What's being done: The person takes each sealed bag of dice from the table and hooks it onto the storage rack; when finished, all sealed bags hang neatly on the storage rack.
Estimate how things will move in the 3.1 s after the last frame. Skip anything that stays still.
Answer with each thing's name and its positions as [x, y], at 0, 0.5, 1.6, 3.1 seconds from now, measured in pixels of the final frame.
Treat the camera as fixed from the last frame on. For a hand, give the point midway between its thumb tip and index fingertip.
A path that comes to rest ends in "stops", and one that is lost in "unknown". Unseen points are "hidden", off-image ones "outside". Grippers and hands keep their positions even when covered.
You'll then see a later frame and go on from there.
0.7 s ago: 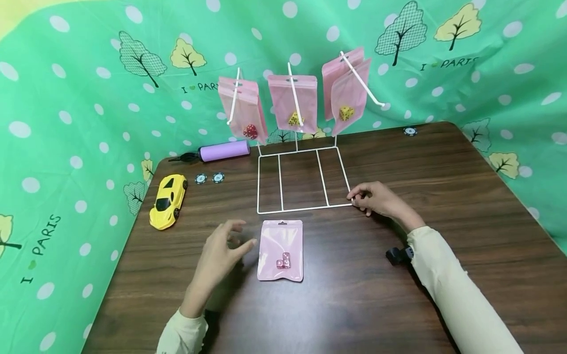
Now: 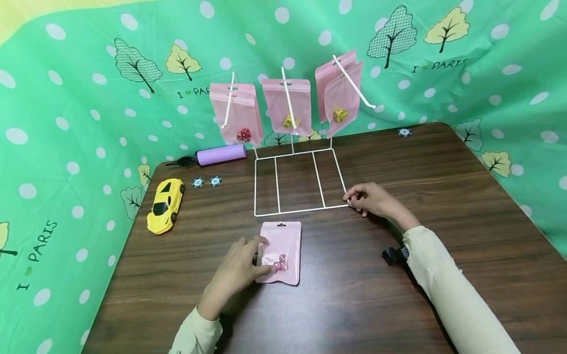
pink sealed bag of red dice: [279, 253] [285, 260] [290, 228] [292, 135]
left hand: [278, 260] [281, 264] [283, 238] [291, 152]

